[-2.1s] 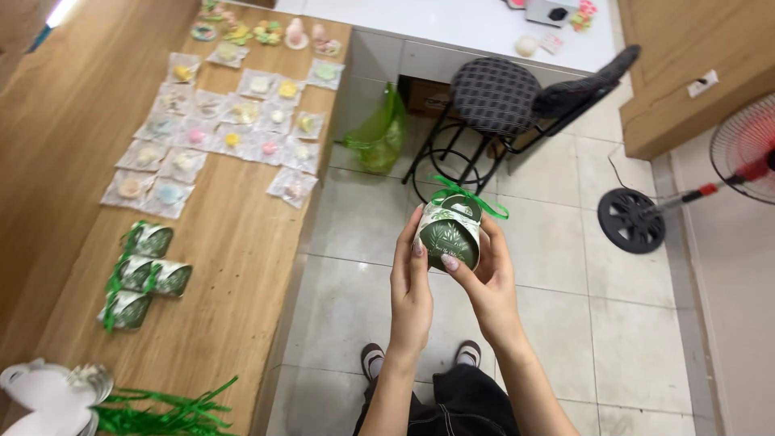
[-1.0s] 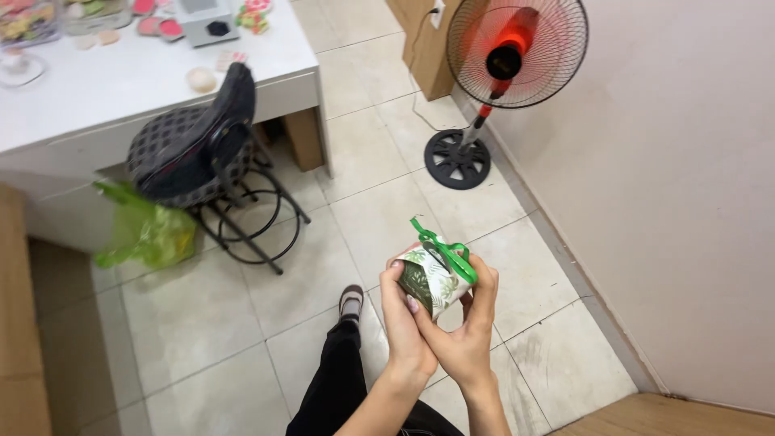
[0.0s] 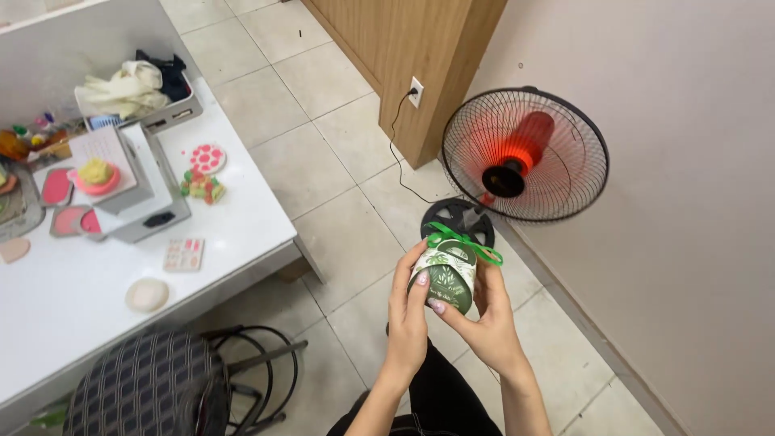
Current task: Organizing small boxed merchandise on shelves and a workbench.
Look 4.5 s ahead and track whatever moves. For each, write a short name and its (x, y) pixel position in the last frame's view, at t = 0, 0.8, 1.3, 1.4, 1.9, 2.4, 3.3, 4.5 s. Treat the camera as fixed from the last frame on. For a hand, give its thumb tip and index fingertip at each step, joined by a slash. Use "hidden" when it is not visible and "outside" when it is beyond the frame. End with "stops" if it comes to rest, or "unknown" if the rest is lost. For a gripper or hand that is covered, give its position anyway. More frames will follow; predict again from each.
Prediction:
green and white gift box with ribbon: (444, 275) (381, 10) outside outside outside outside outside outside
left hand: (422, 277)/(430, 246) (364, 15)/(364, 2) outside outside outside outside outside outside
right hand: (437, 305)/(460, 254) (382, 47)/(387, 16) outside outside outside outside outside outside

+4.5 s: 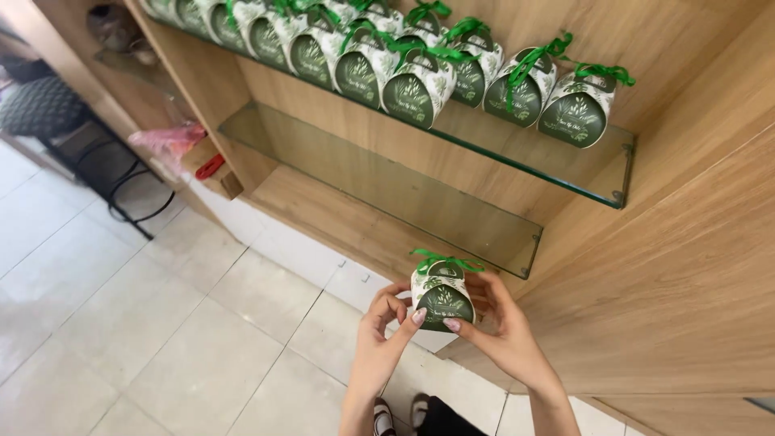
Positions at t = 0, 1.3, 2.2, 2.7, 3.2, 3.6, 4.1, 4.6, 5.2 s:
green and white gift box with ribbon: (442, 298) (468, 113) (472, 113) (472, 113) hidden hidden hidden hidden hidden
left hand: (420, 313)/(400, 323) (436, 136)/(440, 164) (428, 134)/(444, 169) (430, 233)/(460, 260) outside outside outside unknown
right hand: (452, 323)/(464, 273) (467, 144)/(509, 100) (458, 154)/(515, 106) (558, 279)/(593, 260) outside unknown

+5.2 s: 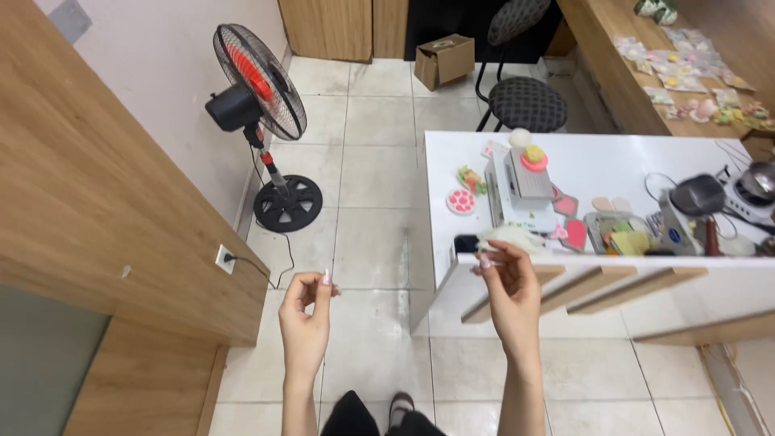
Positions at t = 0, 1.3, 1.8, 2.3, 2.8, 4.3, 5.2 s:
left hand: (325, 281)/(327, 288) (323, 17)/(323, 22) outside outside outside outside (639, 14)/(657, 8)
right hand: (485, 262)/(490, 244) (410, 3)/outside outside outside outside outside outside

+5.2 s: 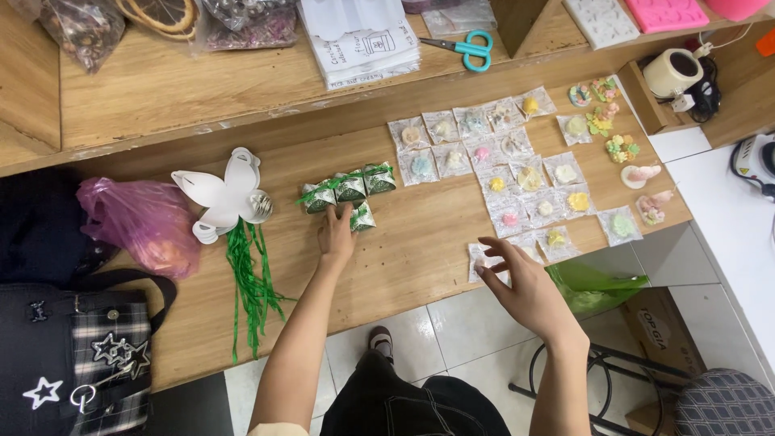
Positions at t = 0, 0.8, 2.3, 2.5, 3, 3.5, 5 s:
green and white gift box with ribbon: (360, 218) (397, 227) outside outside outside outside outside
left hand: (355, 234)/(349, 206) (398, 233)/(387, 208) outside outside outside outside outside
right hand: (478, 269)/(482, 240) (454, 273)/(466, 234) outside outside outside outside outside

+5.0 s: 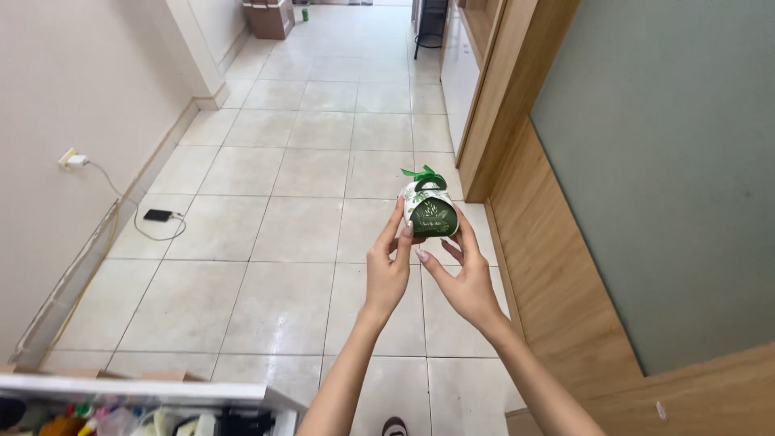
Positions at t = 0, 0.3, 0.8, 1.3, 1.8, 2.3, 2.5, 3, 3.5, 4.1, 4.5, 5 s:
green and white gift box with ribbon: (430, 208) (437, 124) (449, 24) outside outside outside outside outside outside outside stops
left hand: (409, 226)/(401, 195) (421, 146)/(414, 125) (437, 49)/(430, 33) (441, 22)/(436, 11) outside outside outside outside outside outside outside outside
right hand: (422, 254)/(451, 203) (432, 161)/(456, 124) (448, 51)/(460, 28) (450, 14)/outside outside outside outside outside outside outside outside outside

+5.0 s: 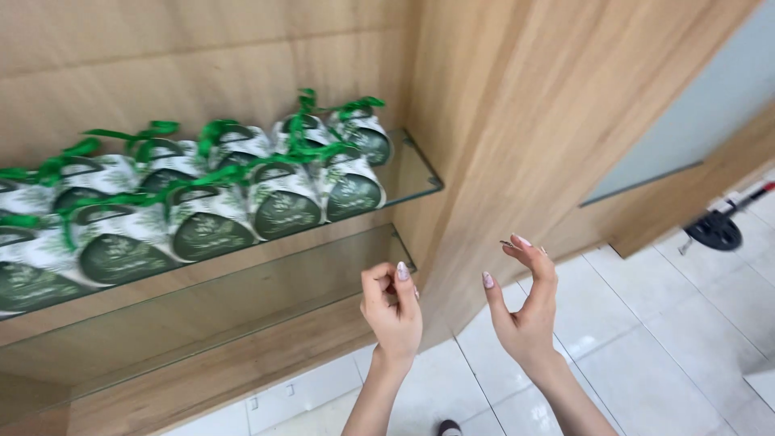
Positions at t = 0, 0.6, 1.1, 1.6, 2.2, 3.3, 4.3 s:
left hand: (403, 271)/(398, 275) (657, 276)/(651, 277) outside outside outside outside outside
right hand: (488, 277)/(523, 244) (768, 327)/outside outside outside outside outside outside

